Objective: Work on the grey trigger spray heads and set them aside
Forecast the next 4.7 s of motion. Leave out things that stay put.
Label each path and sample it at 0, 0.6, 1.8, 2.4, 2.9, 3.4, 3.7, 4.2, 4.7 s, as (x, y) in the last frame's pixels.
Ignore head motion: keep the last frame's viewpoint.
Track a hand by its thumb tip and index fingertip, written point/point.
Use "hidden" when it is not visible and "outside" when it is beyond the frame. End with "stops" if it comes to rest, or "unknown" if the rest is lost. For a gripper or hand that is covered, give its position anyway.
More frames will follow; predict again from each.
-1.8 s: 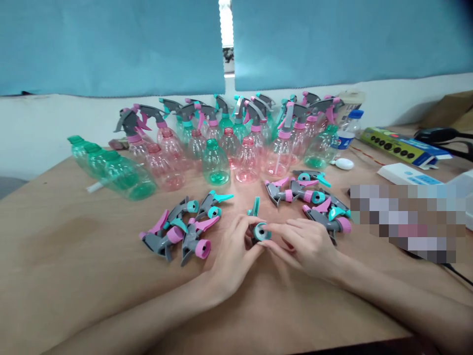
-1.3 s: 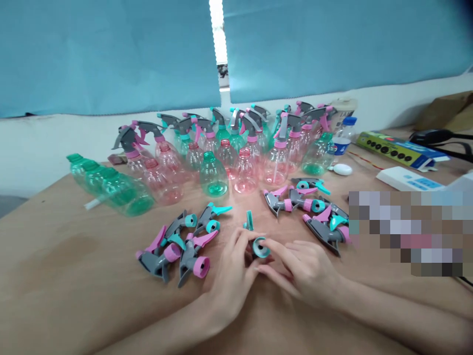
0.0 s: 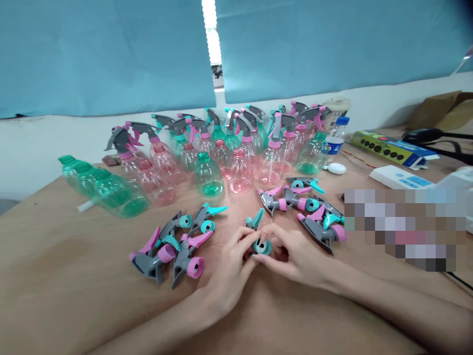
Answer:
small white gasket: (262, 247) (263, 253) (273, 224) (262, 245) (259, 241) (260, 242) (262, 243) (261, 244) hidden
left hand: (262, 254)/(275, 244) (258, 253)/(273, 240) (259, 248)/(268, 231) (267, 255)/(275, 245) (260, 252)/(259, 234) (260, 253)/(262, 241) (260, 254)/(264, 238) (259, 254)/(268, 235) (260, 255)/(270, 243)
right hand: (260, 260)/(257, 244) (265, 259)/(273, 261) (272, 224)/(272, 224) (262, 243)/(260, 244) (279, 227)/(282, 220) (270, 249)/(266, 244) (271, 250)/(269, 241) (271, 251)/(268, 244) (268, 250)/(267, 248)

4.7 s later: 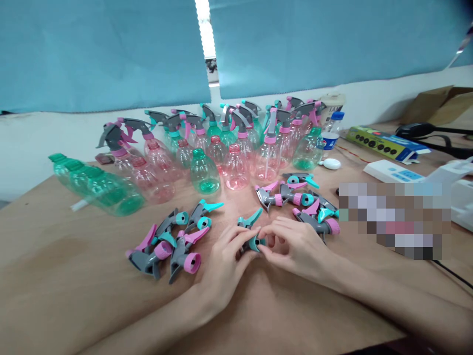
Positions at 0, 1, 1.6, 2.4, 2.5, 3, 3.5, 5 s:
grey spray head with teal trigger: (252, 237) (252, 238) (157, 236) (166, 228) stops
grey spray head with pink trigger: (267, 197) (267, 197) (267, 197) (267, 197) (267, 197) (274, 200) (267, 227) (265, 229)
left hand: (256, 250)/(266, 238) (255, 250)/(263, 232) (159, 251)/(165, 227) (240, 227)/(244, 220) (261, 220)/(265, 211) (275, 209)/(277, 201) (271, 236)/(276, 226) (264, 242)/(273, 232)
right hand: (263, 244)/(262, 243) (264, 249)/(261, 243) (261, 249)/(259, 240) (312, 208)/(310, 204) (307, 196)/(305, 190) (290, 213)/(285, 182) (289, 220)/(285, 203) (269, 243)/(270, 236)

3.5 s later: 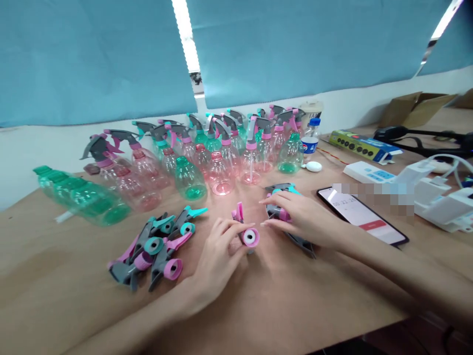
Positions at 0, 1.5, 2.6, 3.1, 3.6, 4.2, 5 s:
small white gasket: (250, 237) (249, 238) (250, 240) (250, 237) (254, 226) (258, 220) (246, 231)
right hand: (267, 224)/(263, 207) (247, 248)/(249, 240) (250, 244)/(257, 244) (250, 240)/(258, 244) (256, 231)/(259, 234) (261, 221)/(258, 224) (255, 232)/(239, 220)

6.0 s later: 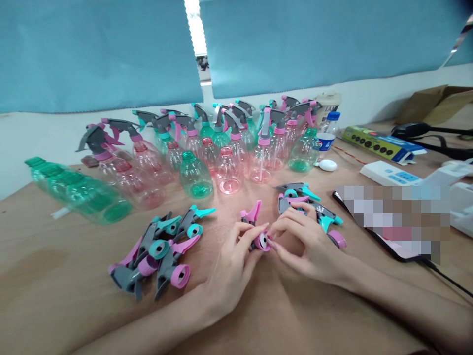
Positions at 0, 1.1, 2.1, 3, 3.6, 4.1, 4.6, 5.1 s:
grey spray head with pink trigger: (257, 236) (258, 235) (258, 233) (259, 235) (260, 240) (178, 229) (131, 263) (112, 250)
small white gasket: (263, 240) hidden (261, 237) hidden hidden (168, 249) hidden hidden
left hand: (257, 248)/(269, 229) (259, 249)/(270, 228) (259, 245)/(268, 224) (259, 247)/(271, 224) (265, 255)/(272, 229) (165, 261)/(170, 240) (130, 278)/(140, 241) (190, 247)/(208, 237)
right hand: (275, 242)/(272, 242) (268, 239)/(265, 241) (269, 241)/(265, 240) (271, 245)/(266, 241) (275, 247)/(266, 247) (276, 252)/(270, 249) (266, 266)/(260, 261) (311, 236)/(302, 227)

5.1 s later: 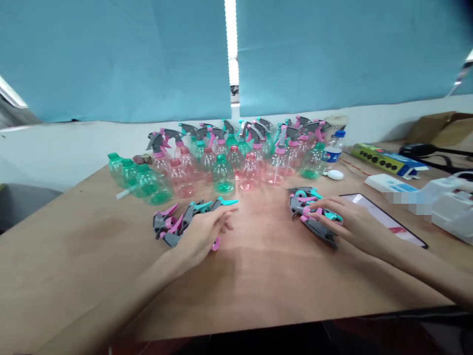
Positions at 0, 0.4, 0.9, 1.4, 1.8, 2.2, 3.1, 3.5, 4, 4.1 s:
grey spray head with pink trigger: (298, 206) (298, 207) (280, 211) (255, 220) (257, 222) (258, 223) (262, 225) stops
left hand: (227, 214)/(238, 212) (296, 212)/(305, 209) (287, 219)/(291, 213) (262, 225)/(262, 217) (264, 228)/(263, 219) (263, 229)/(266, 218) (268, 230)/(271, 222) (265, 233)/(270, 228) (268, 233)/(272, 226) (269, 234)/(272, 226)
right hand: (315, 217)/(309, 213) (318, 235)/(312, 203) (320, 235)/(311, 204) (280, 216)/(278, 214) (266, 227)/(263, 220) (265, 231)/(262, 220) (269, 227)/(266, 225) (272, 233)/(268, 231) (268, 233)/(270, 238) (266, 234)/(269, 237)

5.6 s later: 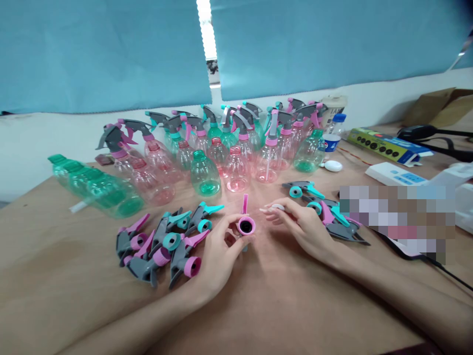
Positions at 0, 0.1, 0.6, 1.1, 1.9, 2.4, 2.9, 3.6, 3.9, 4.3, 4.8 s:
grey spray head with pink trigger: (245, 225) (245, 225) (248, 229) (256, 234) stops
small white gasket: (278, 207) (279, 205) (279, 208) (258, 238) (258, 237) (260, 238) hidden hidden hidden hidden hidden
left hand: (252, 235)/(248, 222) (252, 235)/(248, 222) (255, 241)/(254, 225) (263, 247)/(261, 228) (262, 249)/(263, 227) (264, 249)/(264, 228) (259, 249)/(269, 230) (262, 252)/(269, 230) (259, 250)/(270, 230) (261, 248)/(263, 228) (262, 249)/(260, 236)
right hand: (274, 210)/(268, 210) (277, 206)/(266, 213) (277, 205)/(269, 209) (265, 234)/(253, 242) (271, 238)/(268, 239) (268, 240)/(265, 241) (265, 245)/(261, 243) (268, 244)/(267, 244) (263, 241)/(266, 247) (267, 244)/(260, 241) (264, 243)/(261, 243)

